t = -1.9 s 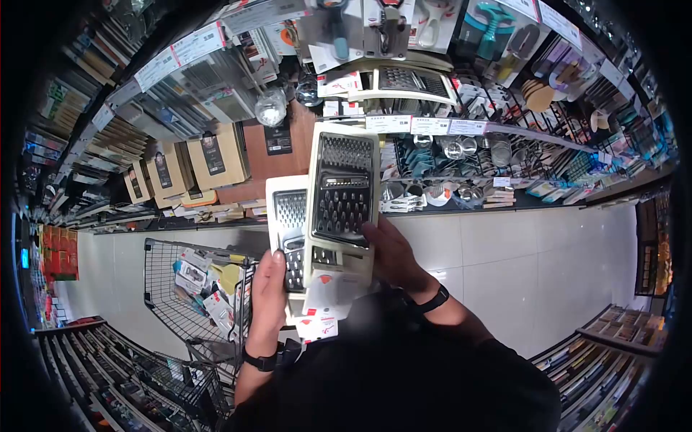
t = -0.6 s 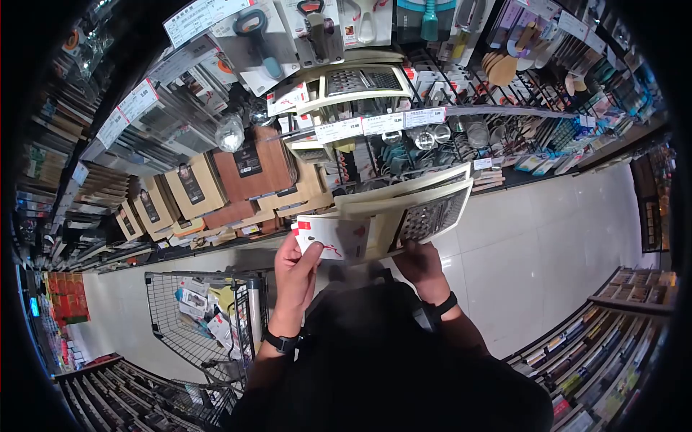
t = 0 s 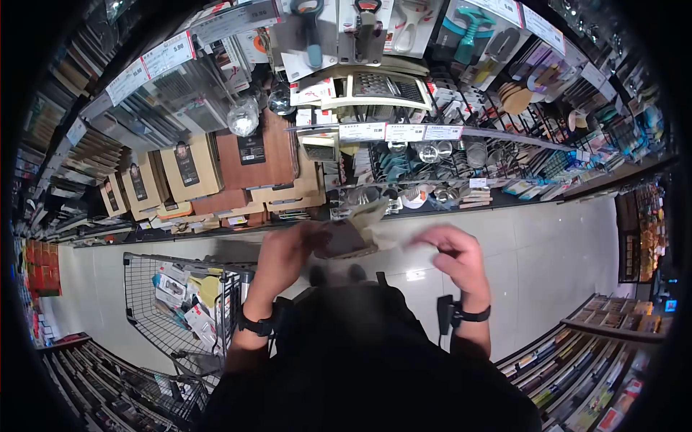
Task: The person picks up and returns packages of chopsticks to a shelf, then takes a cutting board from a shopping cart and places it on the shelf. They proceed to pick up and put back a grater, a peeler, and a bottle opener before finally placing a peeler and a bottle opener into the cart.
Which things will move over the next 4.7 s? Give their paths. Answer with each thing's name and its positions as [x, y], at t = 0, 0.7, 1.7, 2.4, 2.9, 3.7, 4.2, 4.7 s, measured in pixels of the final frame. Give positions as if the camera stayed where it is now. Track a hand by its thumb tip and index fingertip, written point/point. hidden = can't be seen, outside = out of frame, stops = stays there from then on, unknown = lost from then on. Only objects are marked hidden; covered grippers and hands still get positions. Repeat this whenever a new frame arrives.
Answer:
cream grater with metal blades and header card: [350, 235] [342, 260] [343, 265] [334, 216] [325, 187] [321, 160] [316, 143] [323, 154]
left hand: [317, 237]/[320, 223] [313, 236]/[316, 229] [316, 235]/[317, 241] [304, 174]/[308, 183] [300, 143]/[303, 146] [303, 120]/[298, 120] [296, 131]/[288, 124] [289, 187]/[283, 182]
right hand: [414, 292]/[403, 269] [349, 234]/[347, 230] [351, 234]/[348, 238] [331, 175]/[330, 185] [326, 144]/[323, 151] [323, 119]/[327, 124] [334, 148]/[341, 134] [335, 187]/[344, 185]

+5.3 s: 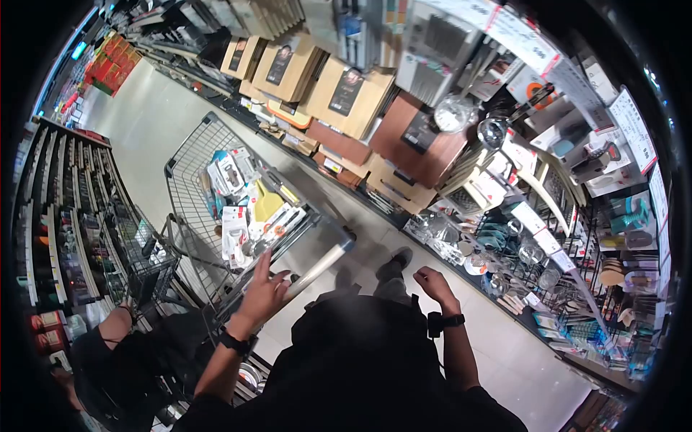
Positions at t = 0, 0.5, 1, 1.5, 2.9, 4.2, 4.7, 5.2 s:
bunch of yellow spatulas on white cards: [265, 205] [265, 205] [265, 205] [265, 205] [302, 249] [518, 327] [518, 354] [533, 370]
wire shopping cart: [240, 205] [240, 205] [239, 206] [250, 225] [272, 245] stops
left hand: [287, 283]/[285, 273] [267, 291]/[266, 271] [258, 277]/[258, 270] [274, 295]/[273, 289] [301, 231]/[290, 234] [458, 360]/[460, 357] [463, 360]/[461, 354] [480, 380]/[479, 377]
right hand: [415, 277]/[418, 277] [403, 320]/[407, 319] [400, 322]/[403, 320] [419, 321]/[422, 318] [431, 380]/[431, 384] [501, 362]/[498, 336] [511, 379]/[519, 340] [537, 382]/[545, 359]

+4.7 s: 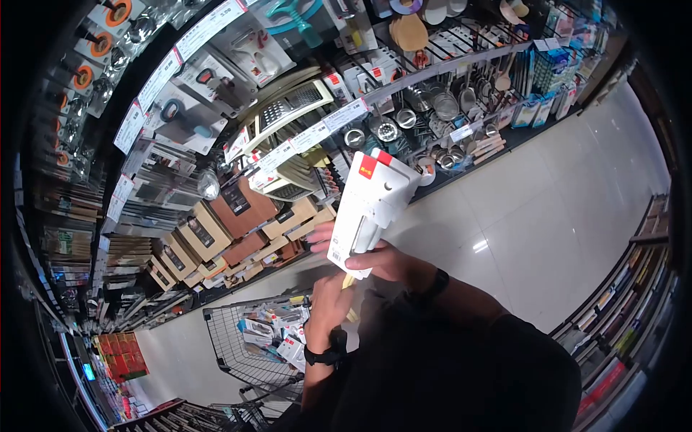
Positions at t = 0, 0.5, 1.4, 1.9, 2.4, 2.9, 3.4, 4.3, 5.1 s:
bunch of yellow spatulas on white cards: [363, 229] [351, 230] [356, 232] [364, 244] [367, 244] [369, 236] [364, 226] [321, 178] [316, 170]
left hand: [350, 286]/[349, 283] [367, 289]/[375, 284] [312, 216]/[302, 198] [323, 220]/[323, 214] [332, 222]/[331, 218] [333, 216]/[333, 212] [331, 208]/[331, 207] [282, 166]/[283, 162] [275, 157]/[276, 153]
right hand: [347, 266]/[320, 232] [362, 237]/[344, 210] [357, 244]/[348, 217] [363, 228]/[359, 204] [363, 214]/[358, 215] [362, 209]/[366, 208] [349, 200]/[352, 202] [302, 155]/[299, 148] [288, 143]/[287, 144]

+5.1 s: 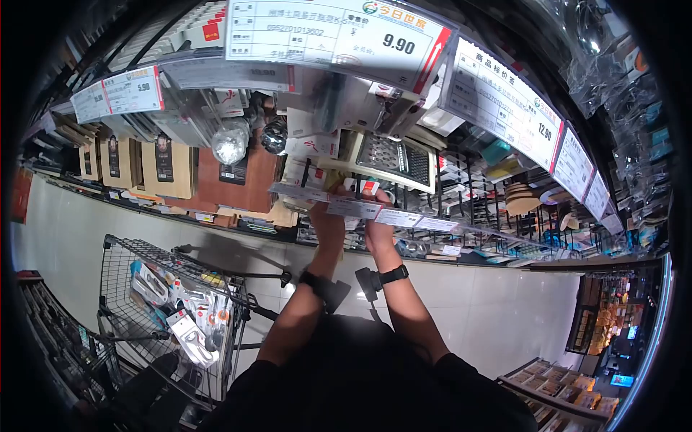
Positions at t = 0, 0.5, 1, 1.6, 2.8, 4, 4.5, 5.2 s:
bunch of yellow spatulas on white cards: [348, 216] [341, 207] [335, 199] stops
wire shopping cart: [173, 311] [173, 311] [179, 320] [188, 334] [184, 326] stops
left hand: [341, 191]/[340, 182] [305, 277]/[310, 265] [268, 348]/[268, 338] [272, 397]/[264, 404] [177, 303]/[179, 303] [229, 295]/[217, 287] [228, 325]/[224, 317] [172, 331]/[169, 333]
right hand: [368, 192]/[363, 190] [367, 166]/[369, 161] [350, 229]/[350, 218] [355, 330]/[354, 326] [401, 376]/[401, 377] [390, 378]/[390, 379] [385, 373]/[384, 373] [383, 369]/[383, 370]

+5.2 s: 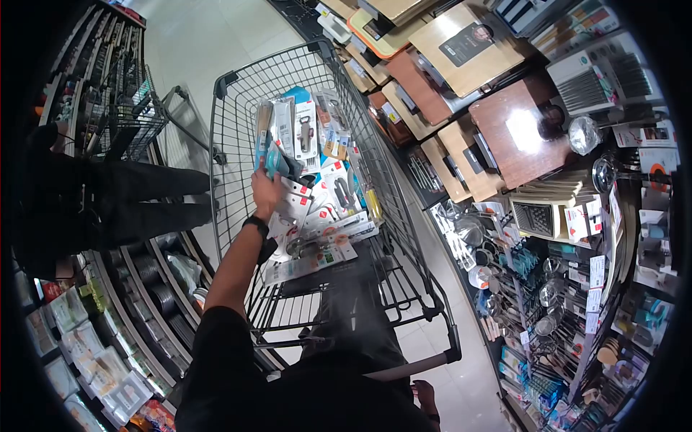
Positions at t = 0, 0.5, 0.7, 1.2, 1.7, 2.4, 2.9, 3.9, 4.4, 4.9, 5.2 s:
white peeler in a white and red pack: [289, 211] [289, 211] [286, 214] [287, 221] [351, 223] [526, 431] outside [547, 416] [614, 374] [635, 346] [649, 340]
white peeler in a white and red pack: hidden hidden hidden hidden [307, 145] [520, 398] [514, 426] [521, 408] [590, 308] [582, 269] [583, 278]
left hand: [276, 173]/[268, 170] [274, 184]/[274, 197] [284, 203]/[276, 202] [282, 207]/[279, 202] [318, 182]/[314, 197] [507, 421]/[517, 400] outside [537, 403]/[538, 393] [569, 345]/[580, 306] [546, 320]/[557, 279] [554, 320]/[559, 284]
right hand: [417, 383]/[413, 382] [411, 386]/[406, 384] [409, 385]/[406, 382] [407, 386]/[405, 384] [479, 363]/[480, 357] outside/[491, 416] outside/[523, 428] outside/[522, 414] [583, 387]/[597, 371] [607, 367]/[620, 348] [628, 358]/[636, 341]

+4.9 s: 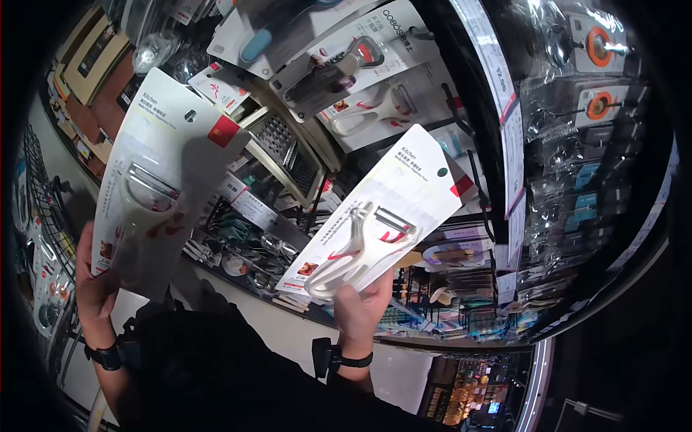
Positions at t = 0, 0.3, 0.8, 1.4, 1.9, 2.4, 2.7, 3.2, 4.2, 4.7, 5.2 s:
white peeler in a white and red pack: [373, 221] [398, 186] [392, 172] [393, 138] [370, 116] [370, 116] [370, 116] [370, 116] hidden hidden hidden
white peeler in a white and red pack: [160, 186] [170, 195] [176, 190] [174, 192] [182, 196] [354, 177] [389, 185] [391, 190] [374, 123] stops
wire shopping cart: [45, 259] [45, 259] [45, 259] [45, 259] [45, 259] [45, 259] [45, 259] [45, 259] [45, 259] [45, 259] [40, 318]
left hand: [117, 278]/[112, 220] [121, 272]/[120, 224] [124, 273]/[123, 218] [123, 271]/[121, 216] [139, 281]/[135, 219] [152, 301]/[160, 236] [149, 296]/[160, 237] [144, 295]/[157, 236] [139, 281]/[150, 240] [118, 310]/[116, 299] [105, 420]/[92, 417]
right hand: [341, 287]/[368, 242] [374, 248]/[393, 213] [364, 233]/[380, 200] [377, 178]/[391, 169] [249, 233]/[247, 205] [357, 222]/[371, 202] [390, 224]/[401, 207] [390, 225]/[403, 207] [327, 206]/[320, 226] [288, 270]/[288, 272] [296, 336]/[295, 339]

